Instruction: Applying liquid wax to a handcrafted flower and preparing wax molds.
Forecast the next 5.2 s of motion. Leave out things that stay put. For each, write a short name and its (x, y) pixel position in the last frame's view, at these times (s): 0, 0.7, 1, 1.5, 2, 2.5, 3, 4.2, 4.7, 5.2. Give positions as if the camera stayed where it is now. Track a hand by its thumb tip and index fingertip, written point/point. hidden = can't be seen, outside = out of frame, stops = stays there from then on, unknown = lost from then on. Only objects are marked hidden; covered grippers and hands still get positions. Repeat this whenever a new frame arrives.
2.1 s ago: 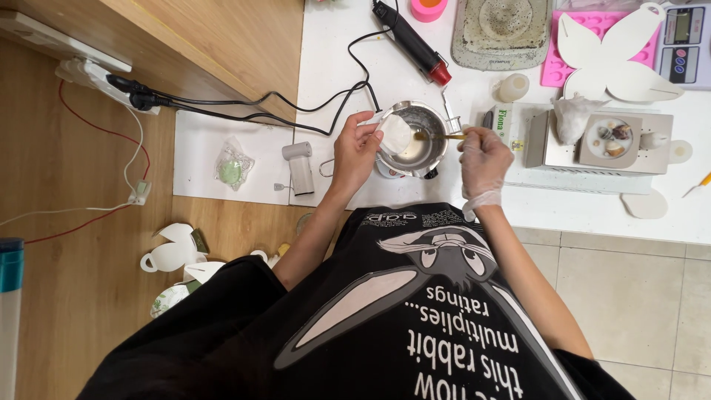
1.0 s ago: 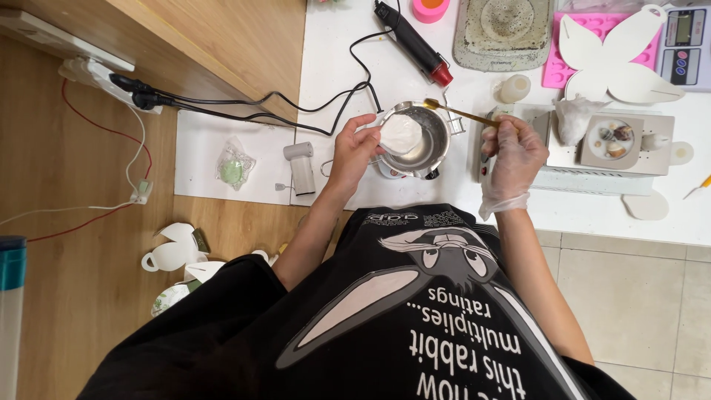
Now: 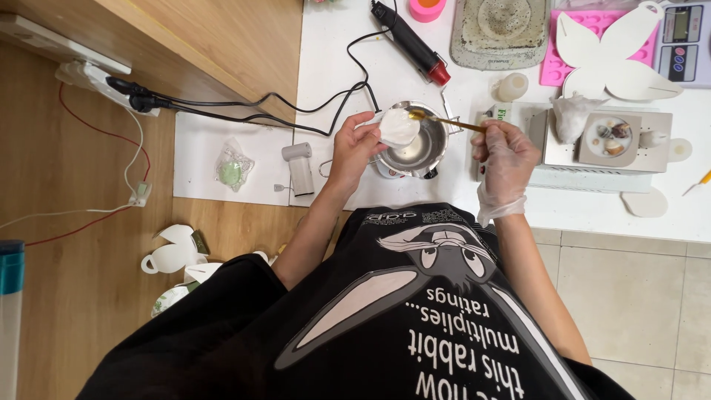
gold long-handled spoon: (450, 122) (455, 132) (429, 150) (434, 132) (430, 129) (435, 119) (446, 133) (442, 122) (444, 120) (437, 130)
left hand: (377, 130)/(375, 115) (375, 135)/(370, 116) (375, 136)/(370, 116) (379, 136)/(375, 114) (380, 133)/(376, 113) (382, 132)/(379, 114) (378, 140)/(372, 114) (387, 135)/(378, 111) stops
right hand: (491, 126)/(482, 125) (485, 129)/(476, 126) (457, 141)/(450, 141) (480, 131)/(471, 129) (472, 131)/(464, 129) (473, 123)/(464, 120) (469, 129)/(462, 127) (485, 126)/(477, 124) stops

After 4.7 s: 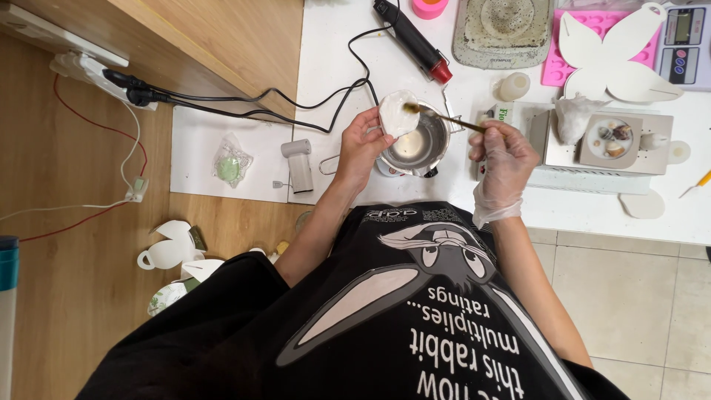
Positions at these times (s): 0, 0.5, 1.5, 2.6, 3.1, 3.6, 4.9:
gold long-handled spoon: (448, 119) (440, 129) (444, 130) (450, 126) (457, 113) (429, 141) (452, 119)
left hand: (392, 137)/(384, 109) (391, 137)/(383, 111) (391, 134)/(378, 110) (393, 139)/(384, 109) (393, 141)/(395, 112) (372, 132)/(376, 115) (383, 125)/(393, 116)
right hand: (488, 129)/(482, 124) (489, 129)/(481, 128) (489, 133)/(482, 132) (495, 129)/(489, 127) (499, 121)/(492, 120) (458, 131)/(452, 133) (494, 129)/(486, 126)

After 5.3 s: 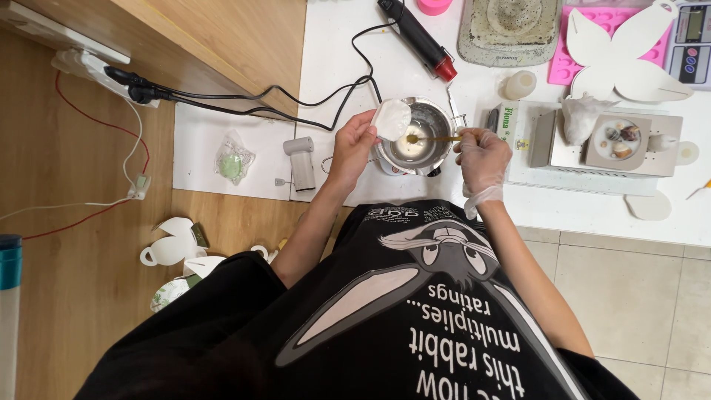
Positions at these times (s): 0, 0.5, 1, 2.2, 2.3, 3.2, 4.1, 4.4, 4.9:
gold long-handled spoon: (439, 139) (446, 121) (447, 117) (460, 126) (450, 126) (406, 161) stops
white petal mold half with wax petal: (391, 119) (398, 117) (406, 116) (395, 117) (402, 118) (404, 120) (415, 129) (405, 139) (391, 147)
left hand: (374, 126)/(379, 112) (377, 122)/(385, 111) (383, 123)/(393, 112) (377, 124)/(381, 112) (382, 124)/(388, 111) (380, 131)/(390, 114) (398, 146)/(404, 127) (391, 158)/(392, 137) (376, 165)/(377, 144)
right hand: (465, 133)/(459, 133) (492, 124)/(483, 121) (486, 125)/(479, 120) (504, 129)/(495, 128) (497, 128)/(488, 126) (523, 142)/(527, 130) (670, 189)/(681, 182) (700, 149)/(707, 139) (602, 190)/(592, 180)

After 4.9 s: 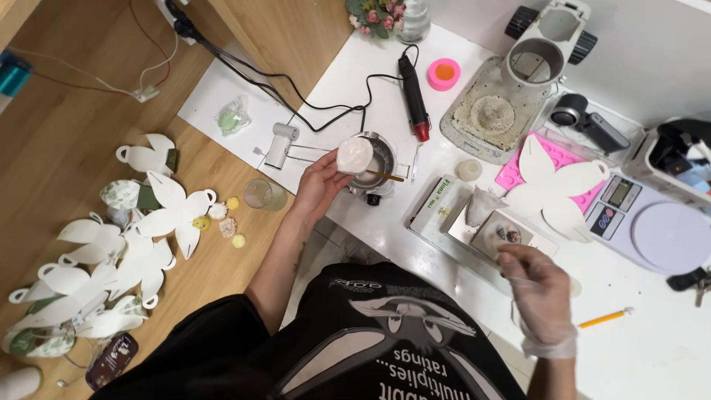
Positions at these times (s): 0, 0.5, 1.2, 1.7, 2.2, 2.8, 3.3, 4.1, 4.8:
white petal mold half with wax petal: (354, 156) (366, 145) (440, 178) (445, 181) (467, 214) (514, 262) (483, 218) (432, 183) (326, 123)
white silicone mold cover half: (540, 302) (540, 302) (502, 212) (453, 180) (475, 214) (524, 260) (487, 210) (436, 173) (328, 130)
left hand: (335, 163)/(345, 149) (342, 143)/(362, 135) (420, 157)/(439, 162) (434, 179)/(450, 168) (455, 207)/(469, 179) (483, 258)/(489, 238) (477, 232)/(471, 212) (431, 197)/(424, 177) (318, 138)/(333, 130)
right hand: (501, 259)/(499, 248) (514, 308)/(542, 305) (475, 230)/(559, 181) (426, 204)/(478, 147) (473, 217)/(478, 208) (520, 263)/(527, 250) (481, 227)/(491, 201) (424, 183)/(435, 156) (319, 136)/(331, 129)

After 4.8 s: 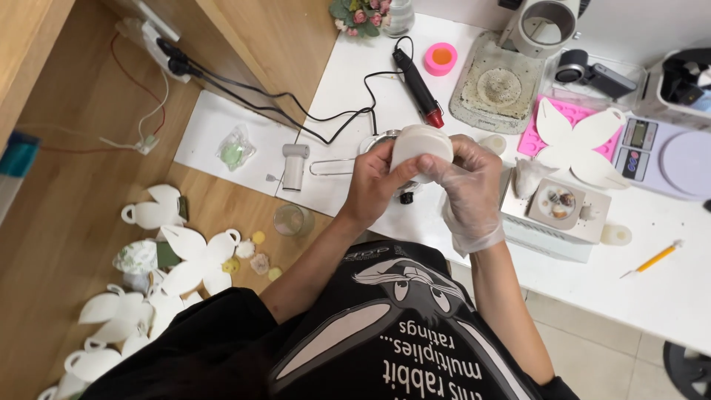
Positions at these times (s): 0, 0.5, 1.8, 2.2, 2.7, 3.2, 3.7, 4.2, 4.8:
white petal mold half with wax petal: (421, 147) (392, 137) (408, 180) (408, 174) (404, 161) (400, 156) (400, 158) (408, 169) (407, 161)
white silicone mold cover half: (422, 153) (392, 134) (412, 175) (411, 174) (405, 166) (400, 161) (401, 162) (409, 171) (408, 165)
left hand: (417, 163)/(422, 152) (384, 145)/(398, 134) (407, 193)/(406, 179) (409, 187)/(407, 180) (400, 175)/(406, 163) (395, 169)/(404, 158) (396, 170)/(405, 158) (408, 184)/(408, 175) (403, 170)/(412, 158)
right hand: (421, 161)/(426, 151) (396, 157)/(402, 147) (393, 175)/(399, 170) (411, 164)/(409, 159) (406, 169)/(411, 154) (405, 167)/(405, 160) (401, 167)/(407, 155) (404, 164)/(410, 159) (417, 163)/(426, 170)

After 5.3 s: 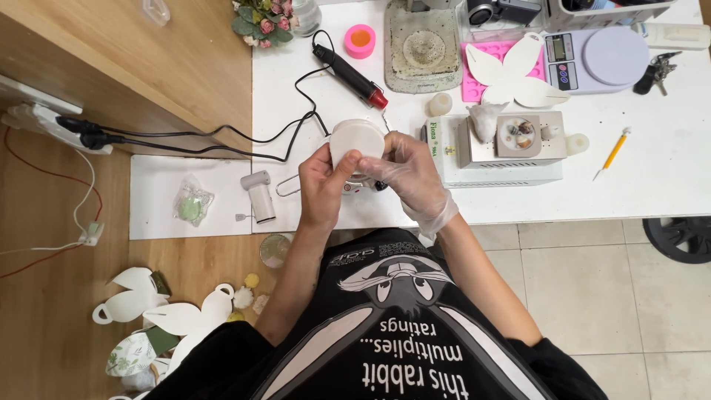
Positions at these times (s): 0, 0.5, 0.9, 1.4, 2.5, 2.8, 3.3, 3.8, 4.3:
white petal mold half with wax petal: (357, 146) (376, 150) (400, 165) (394, 161) (378, 152) (381, 159) (389, 149) (380, 149) (389, 153)
white silicone mold cover half: (357, 143) (376, 149) (402, 166) (395, 162) (379, 148) (383, 156) (458, 109) (399, 147) (393, 150)
left hand: (353, 153)/(359, 143) (373, 159)/(375, 149) (400, 178)/(399, 167) (393, 171)/(396, 158) (375, 155)/(383, 144) (382, 159)/(393, 150) (343, 132)/(390, 133) (350, 133)/(390, 133) (386, 162)/(394, 141)
right hand: (362, 163)/(374, 162) (371, 167)/(374, 139) (395, 164)/(395, 156) (399, 153)/(393, 149) (364, 185)/(387, 98) (375, 190)/(371, 123) (478, 110)/(445, 84) (386, 179)/(400, 114) (383, 185)/(394, 102)

